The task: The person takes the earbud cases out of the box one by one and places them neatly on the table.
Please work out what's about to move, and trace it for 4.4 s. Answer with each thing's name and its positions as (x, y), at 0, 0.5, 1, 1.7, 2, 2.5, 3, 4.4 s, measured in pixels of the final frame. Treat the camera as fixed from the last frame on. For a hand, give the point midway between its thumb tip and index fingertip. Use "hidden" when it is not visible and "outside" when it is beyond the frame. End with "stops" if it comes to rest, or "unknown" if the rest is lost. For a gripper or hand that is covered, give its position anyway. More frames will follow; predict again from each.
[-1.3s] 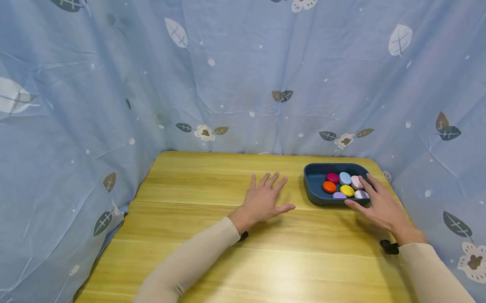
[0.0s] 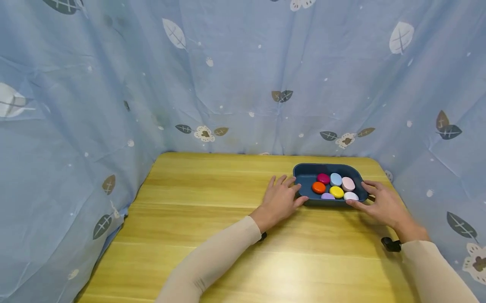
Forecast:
dark blue plastic box: (330, 184) (315, 185) (300, 185) (277, 187) (270, 188) stops
orange earbud case: (319, 188) (303, 187) (290, 188) (269, 189) (263, 191) stops
magenta earbud case: (323, 178) (309, 179) (295, 178) (276, 180) (270, 182) stops
light blue earbud case: (336, 179) (321, 180) (307, 179) (287, 180) (281, 182) stops
pale pink earbud case: (348, 183) (332, 184) (319, 184) (299, 185) (293, 186) stops
lavender earbud case: (327, 196) (311, 196) (297, 197) (276, 199) (269, 201) stops
left hand: (302, 192) (285, 192) (270, 192) (247, 195) (240, 196) (236, 197) (236, 198) (263, 190)
right hand: (354, 192) (337, 193) (323, 193) (301, 195) (294, 197) (290, 198) (291, 193) (290, 190)

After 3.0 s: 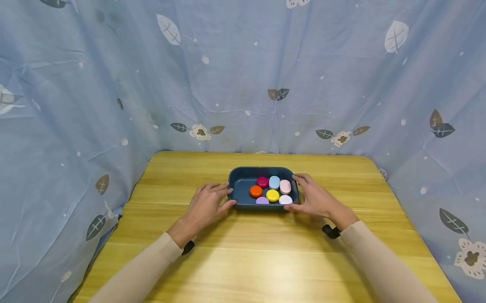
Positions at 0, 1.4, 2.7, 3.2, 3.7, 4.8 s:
orange earbud case: (256, 191) (256, 191) (257, 190) (251, 182) (227, 171) (216, 179)
left hand: (232, 197) (260, 188) (258, 193) (251, 184) (228, 174) (218, 181)

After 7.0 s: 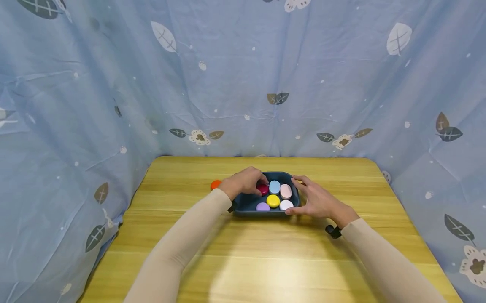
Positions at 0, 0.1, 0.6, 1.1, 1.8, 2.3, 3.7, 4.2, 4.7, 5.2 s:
magenta earbud case: (263, 189) (263, 192) (263, 192) (261, 191) (246, 179) (222, 173) (201, 184) stops
left hand: (263, 191) (263, 191) (263, 193) (261, 192) (246, 181) (222, 175) (202, 184) (221, 175) (260, 179) (275, 188)

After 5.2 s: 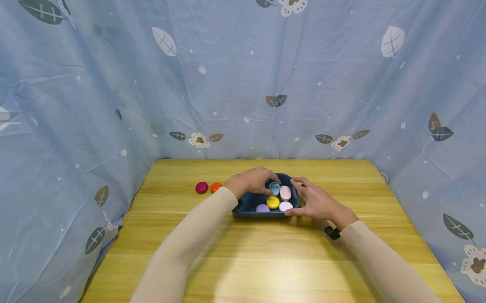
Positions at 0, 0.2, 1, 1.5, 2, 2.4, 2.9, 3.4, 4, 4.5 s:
light blue earbud case: (274, 189) (274, 189) (269, 193) (265, 186) (240, 178) (216, 176) (190, 179) (186, 185) stops
left hand: (275, 189) (274, 193) (268, 194) (265, 189) (239, 180) (215, 178) (190, 181) (185, 185) (186, 183) (209, 175)

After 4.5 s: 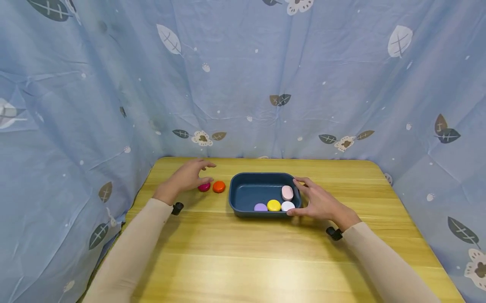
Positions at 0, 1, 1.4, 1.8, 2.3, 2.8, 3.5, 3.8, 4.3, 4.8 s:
pale pink earbud case: (287, 192) (287, 192) (287, 192) (287, 193) (284, 195) (276, 187) (250, 178) (233, 172) (208, 170) (183, 175)
left hand: (212, 173) (277, 185) (284, 194) (284, 195) (285, 197) (277, 191) (250, 180) (233, 175) (208, 172) (185, 176)

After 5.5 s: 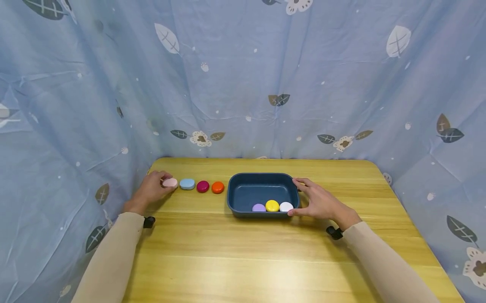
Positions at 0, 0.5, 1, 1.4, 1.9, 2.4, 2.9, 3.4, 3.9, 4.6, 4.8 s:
lavender earbud case: (258, 208) (258, 208) (258, 208) (258, 208) (258, 208) (258, 208) (260, 208) (261, 201) (261, 200) (259, 188) (250, 184)
left hand: (170, 183) (171, 183) (190, 174) (220, 176) (251, 188) (257, 201) (259, 209) (261, 202) (261, 203) (258, 189) (249, 186)

